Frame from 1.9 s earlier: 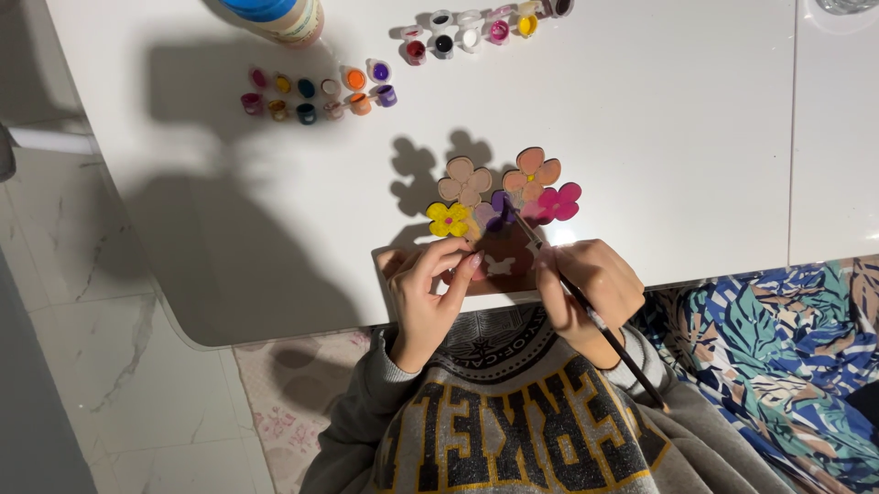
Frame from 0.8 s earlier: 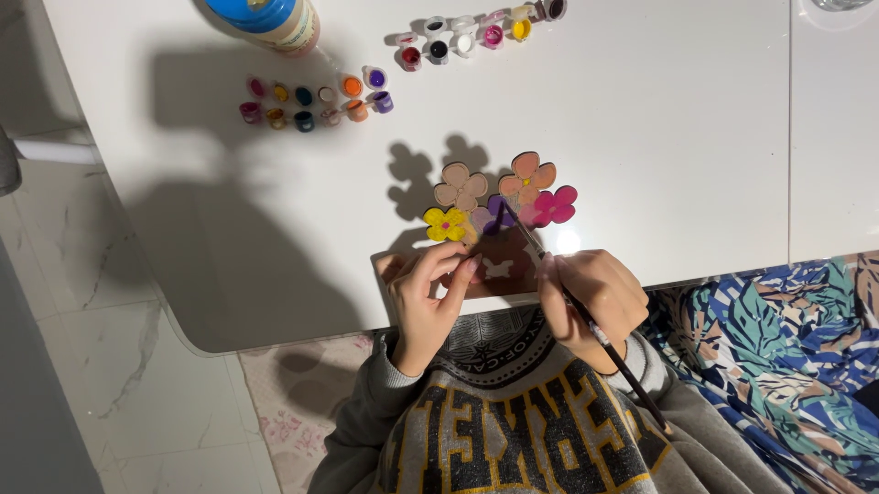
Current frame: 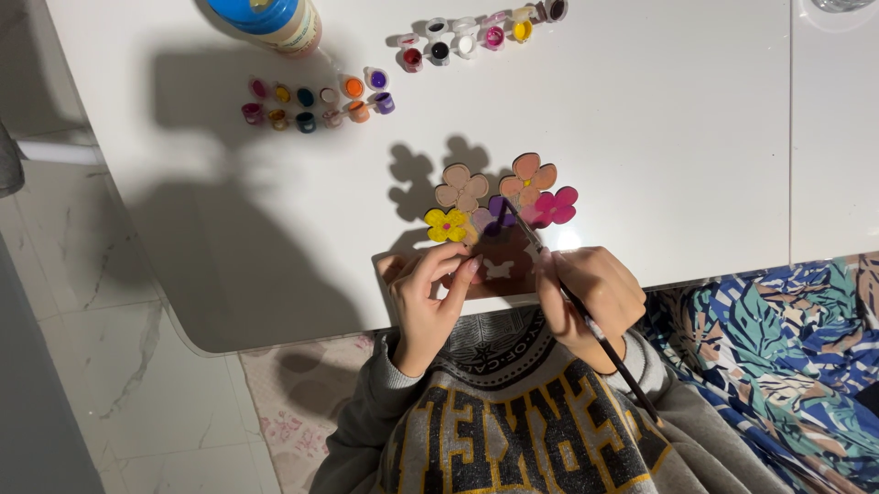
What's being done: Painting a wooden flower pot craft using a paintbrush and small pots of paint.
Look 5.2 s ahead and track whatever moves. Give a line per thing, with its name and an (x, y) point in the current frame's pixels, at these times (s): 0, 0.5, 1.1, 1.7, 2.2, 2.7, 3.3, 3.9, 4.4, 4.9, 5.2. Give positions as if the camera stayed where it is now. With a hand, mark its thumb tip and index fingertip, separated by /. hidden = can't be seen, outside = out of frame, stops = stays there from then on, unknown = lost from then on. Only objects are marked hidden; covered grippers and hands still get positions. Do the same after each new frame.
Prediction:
wooden flower pot craft: (499, 229) (499, 230) (499, 229) (499, 229) (500, 230) (498, 229) (498, 235) (495, 231) (483, 226) (463, 212) (452, 209)
black paintbrush: (581, 310) (584, 314) (588, 317) (590, 318) (597, 315) (612, 304) (557, 315) (575, 321) (631, 79) (467, 16) (450, 39)
left hand: (477, 256)/(472, 250) (478, 256)/(473, 252) (478, 254)/(473, 250) (479, 254)/(473, 248) (478, 254)/(474, 247) (478, 255)/(470, 250) (477, 258)/(470, 256) (472, 256)/(468, 255) (469, 260)/(459, 248) (452, 249)/(442, 244) (381, 220)/(357, 202)
right hand: (548, 251)/(550, 272) (552, 257)/(550, 281) (554, 258)/(551, 279) (551, 259)/(551, 279) (564, 258)/(565, 281) (576, 268)/(600, 279) (523, 273)/(533, 292) (547, 275)/(543, 288) (587, 70)/(606, 54) (429, 42)/(435, 32) (411, 60)/(418, 53)

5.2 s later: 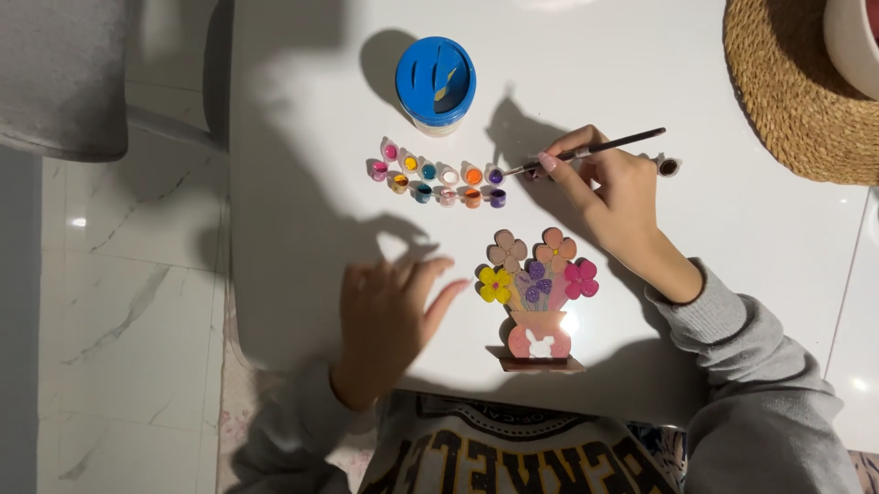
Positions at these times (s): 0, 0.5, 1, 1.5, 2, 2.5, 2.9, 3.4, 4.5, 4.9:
wooden flower pot craft: (537, 299) (537, 299) (537, 299) (537, 299) (537, 299) (537, 287) (542, 280) (545, 280) (560, 309) (560, 311)
black paintbrush: (581, 152) (569, 153) (568, 154) (564, 155) (658, 162) (686, 275) (668, 313) (654, 313) (632, 389) (631, 387)
left hand: (459, 283)/(446, 261) (495, 205)/(475, 171) (495, 207)/(476, 170) (490, 208)/(474, 170) (497, 235)/(458, 223) (510, 321)/(502, 299) (501, 301)/(500, 281) (512, 278)/(509, 275) (517, 307)/(526, 296) (518, 308)/(527, 297)
right hand: (539, 157)/(546, 152) (528, 158)/(537, 160) (532, 157)/(541, 161) (528, 160)/(537, 160) (617, 159)/(617, 163) (679, 266)/(669, 267) (681, 308)/(662, 305) (666, 307)/(650, 303) (618, 359)/(618, 379) (616, 353)/(614, 370)

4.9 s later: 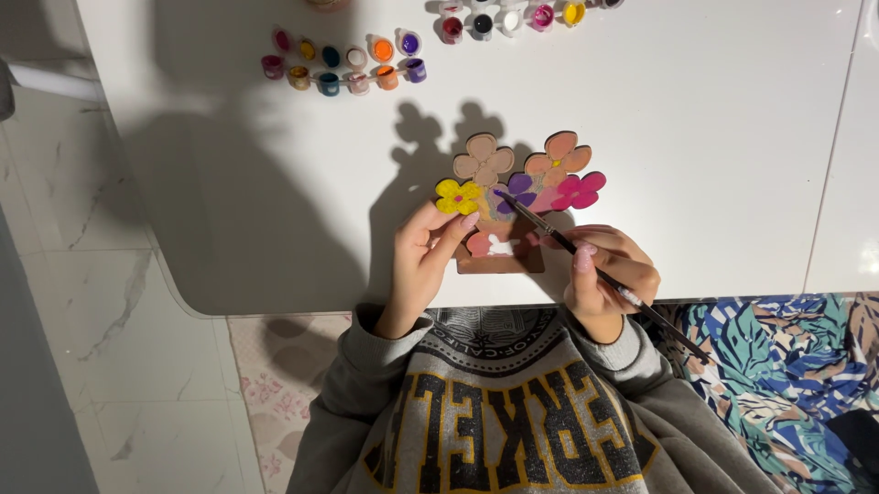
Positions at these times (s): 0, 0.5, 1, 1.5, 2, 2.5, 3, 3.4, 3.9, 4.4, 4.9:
right hand: (581, 244)/(584, 262) (588, 247)/(591, 262) (580, 251)/(583, 265) (574, 251)/(584, 264) (564, 245)/(579, 260) (573, 247)/(588, 262) (563, 239)/(576, 256) (565, 245)/(578, 259) (572, 247)/(585, 265) (578, 246)/(588, 263) (567, 245)/(579, 261)

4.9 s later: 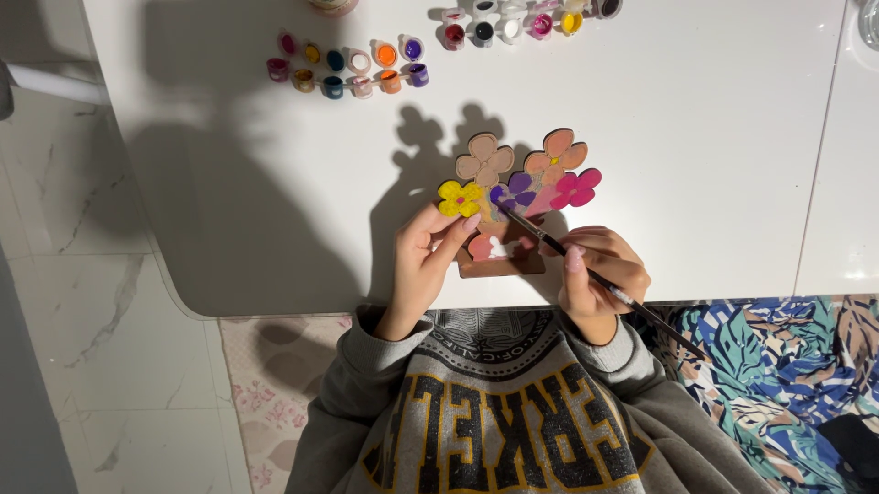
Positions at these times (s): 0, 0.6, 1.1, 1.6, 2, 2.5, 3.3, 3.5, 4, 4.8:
black paintbrush: (600, 280) (601, 281) (624, 267) (611, 260) (594, 264) (595, 275) (599, 277) (598, 283) stops
right hand: (568, 246)/(579, 262) (573, 244)/(586, 262) (608, 242)/(610, 247) (579, 230)/(599, 243) (550, 224)/(574, 244) (558, 233)/(578, 255) (561, 230)/(576, 251) (553, 226)/(567, 250) (559, 233)/(572, 255) (558, 234)/(573, 256)

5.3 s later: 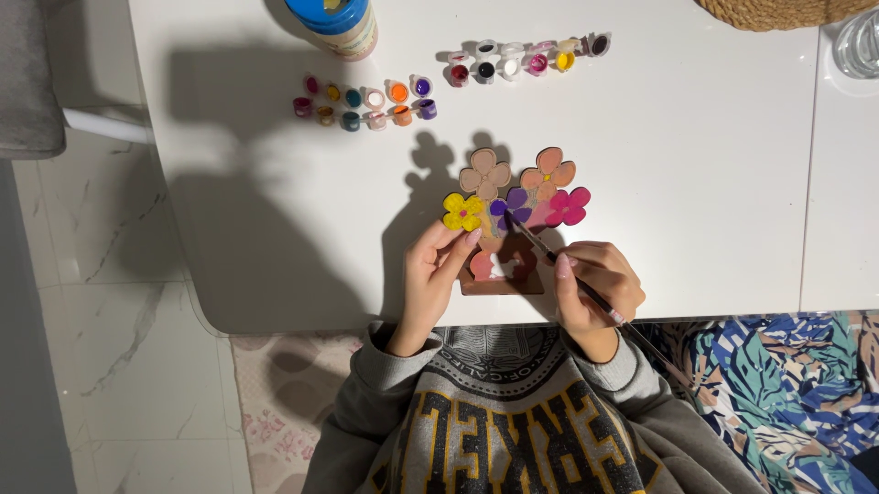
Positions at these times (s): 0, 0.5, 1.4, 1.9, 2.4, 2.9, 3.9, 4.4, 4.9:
black paintbrush: (599, 299) (599, 298) (618, 280) (617, 291) (601, 302) (603, 304) (634, 277) (598, 303) (599, 301)
right hand: (558, 254)/(573, 273) (558, 250)/(573, 270) (601, 248)/(613, 266) (578, 253)/(600, 267) (560, 257)/(577, 275) (562, 256)/(577, 272) (599, 252)/(608, 251) (552, 263)/(562, 268) (557, 265)/(571, 271)

